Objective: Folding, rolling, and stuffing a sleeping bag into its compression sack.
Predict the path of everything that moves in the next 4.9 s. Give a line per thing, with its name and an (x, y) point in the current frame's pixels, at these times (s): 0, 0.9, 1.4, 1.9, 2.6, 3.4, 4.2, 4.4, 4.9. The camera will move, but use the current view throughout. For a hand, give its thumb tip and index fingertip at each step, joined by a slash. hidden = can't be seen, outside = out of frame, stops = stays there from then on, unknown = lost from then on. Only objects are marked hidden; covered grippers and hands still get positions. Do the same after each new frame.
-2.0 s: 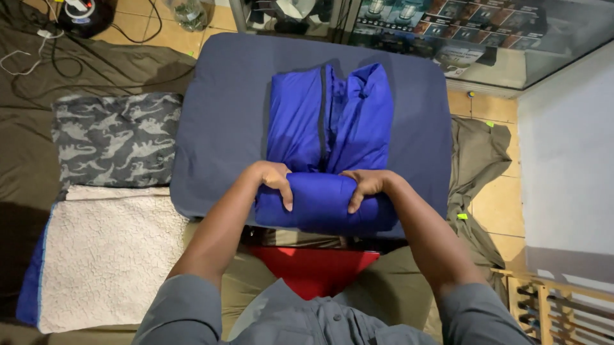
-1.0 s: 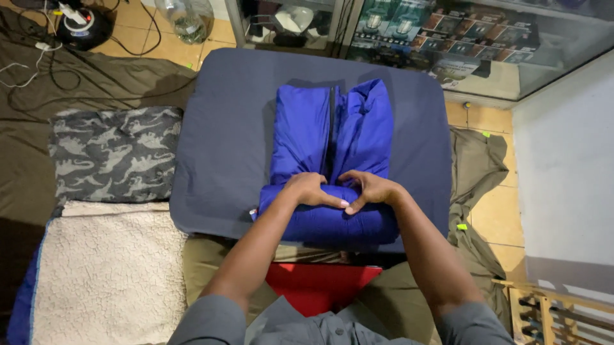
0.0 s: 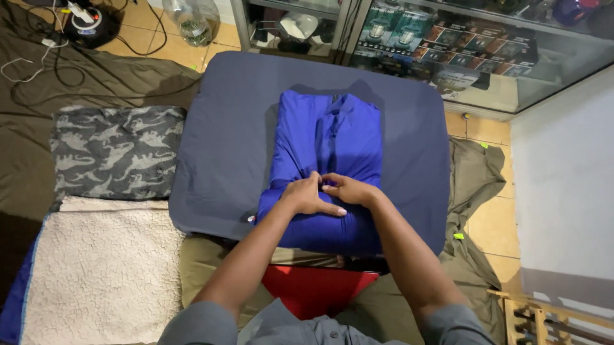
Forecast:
blue sleeping bag: (324, 174) (323, 169) (324, 162) (331, 153) (330, 153) (329, 155) (326, 174) (326, 191) (326, 199)
left hand: (343, 213)/(320, 185) (331, 236)/(338, 190) (336, 222)/(334, 181) (343, 204)/(333, 173) (353, 183)/(342, 152) (286, 145)/(280, 158) (274, 168)/(268, 178) (272, 181)/(267, 185) (291, 172)/(281, 164)
right hand: (323, 187)/(318, 179) (313, 175)/(321, 184) (313, 164)/(320, 174) (341, 167)/(344, 159) (346, 159)/(354, 152) (343, 156)/(352, 152) (338, 172)/(349, 172) (338, 183)/(347, 190) (337, 184)/(347, 194)

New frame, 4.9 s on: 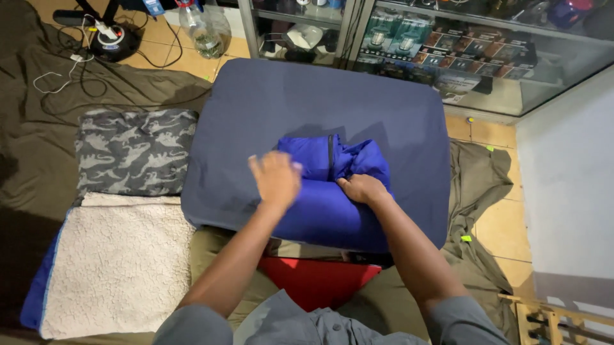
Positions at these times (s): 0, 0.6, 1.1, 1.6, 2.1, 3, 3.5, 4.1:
left hand: (294, 165)/(285, 158) (330, 182)/(316, 176) (329, 178)/(315, 178) (328, 174)/(314, 176) stops

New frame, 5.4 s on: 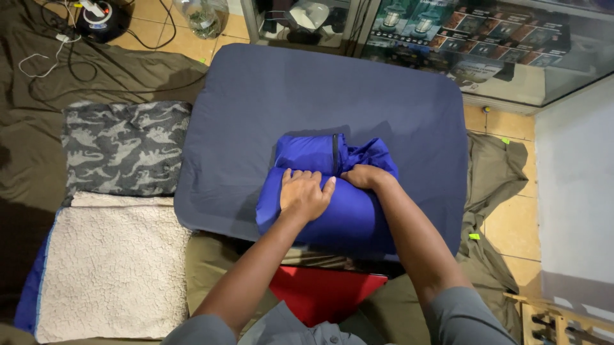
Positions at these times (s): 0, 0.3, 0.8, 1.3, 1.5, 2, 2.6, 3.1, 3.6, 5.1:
blue sleeping bag: (332, 195) (333, 195) (333, 197) (331, 198) (333, 200) (332, 201) (329, 207) (331, 217) (329, 215) (332, 212)
left hand: (333, 180)/(317, 181) (334, 179)/(316, 181) (330, 179)/(318, 181) (308, 181)/(289, 172) (302, 185)/(279, 172) (297, 181)/(281, 178) (296, 183)/(279, 185) (297, 189)/(277, 192) (297, 184)/(276, 186) (350, 240)/(327, 201)
right hand: (338, 173)/(353, 179) (343, 170)/(357, 180) (348, 208)/(359, 186) (345, 207)/(357, 188) (345, 208)/(357, 187) (343, 206)/(357, 187) (343, 198)/(355, 189) (341, 197)/(353, 196) (341, 191)/(350, 194) (343, 185)/(349, 190)

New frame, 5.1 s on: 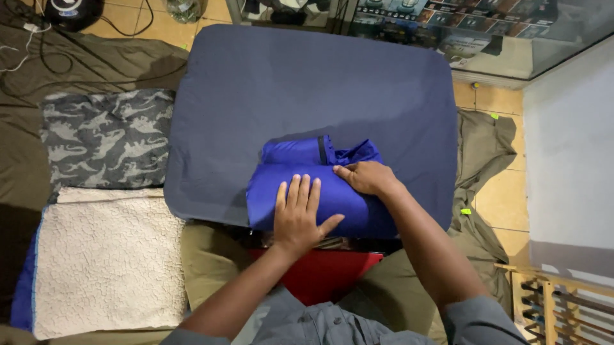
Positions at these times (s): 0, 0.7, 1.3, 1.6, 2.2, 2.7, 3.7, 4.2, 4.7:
blue sleeping bag: (324, 192) (321, 184) (325, 177) (325, 176) (326, 187) (330, 194) (329, 193) (327, 204) (342, 163)
left hand: (343, 218)/(318, 181) (334, 168)/(312, 156) (330, 152)/(311, 154) (312, 160)/(293, 142) (285, 168)/(260, 162) (287, 162)/(261, 164) (317, 168)/(305, 153) (329, 179)/(322, 163) (95, 321)/(90, 323)
right hand: (333, 165)/(341, 170) (329, 149)/(346, 160) (369, 182)/(374, 148) (364, 176)/(374, 147) (365, 169)/(371, 156) (371, 178)/(368, 167) (339, 177)/(342, 153) (324, 180)/(317, 161) (352, 139)/(360, 138)

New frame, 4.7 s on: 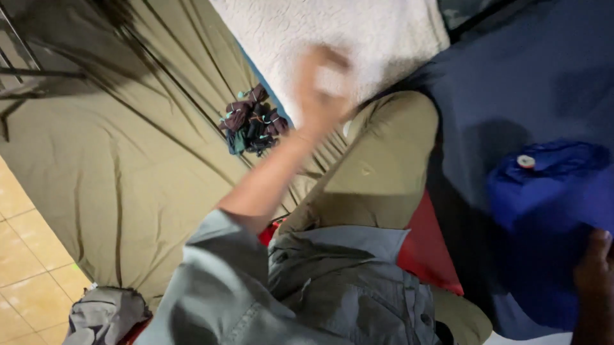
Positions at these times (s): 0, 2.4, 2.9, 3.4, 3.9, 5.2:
blue sleeping bag: (552, 230) hidden (586, 250) outside outside outside
black compression sack with orange cord: (257, 137) (272, 123) (263, 82) (467, 72) (608, 306) outside
left hand: (347, 70)/(349, 68) (271, 127)/(268, 122) (256, 94)/(260, 82) (436, 78)/(433, 62) (540, 255)/(584, 255) (569, 296)/(592, 282)

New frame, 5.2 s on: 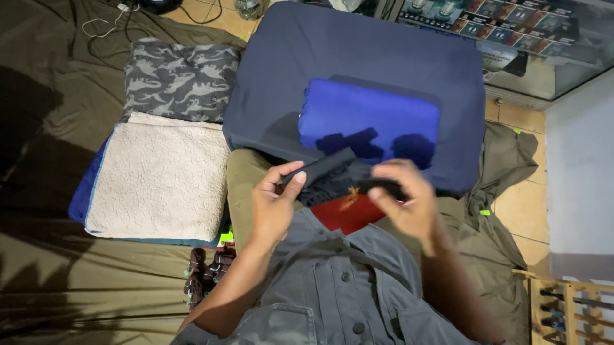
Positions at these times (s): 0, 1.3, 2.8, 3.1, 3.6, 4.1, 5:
blue sleeping bag: (369, 125) (369, 125) (369, 125) (369, 125) (363, 144) (347, 193) (340, 184)
black compression sack with orange cord: (331, 179) (339, 177) (361, 59) (372, 69) stops
left hand: (302, 175)/(299, 162) (305, 174)/(308, 165) (396, 86)/(402, 85) (396, 98)/(385, 88) (398, 90)/(380, 121) (339, 160)/(344, 164) (370, 218)/(368, 217)
right hand: (372, 189)/(376, 169) (383, 172)/(380, 167) (364, 175)/(361, 178) (364, 175)/(368, 174) (357, 203)/(361, 194) (349, 271)/(346, 261) (356, 215)/(369, 174)

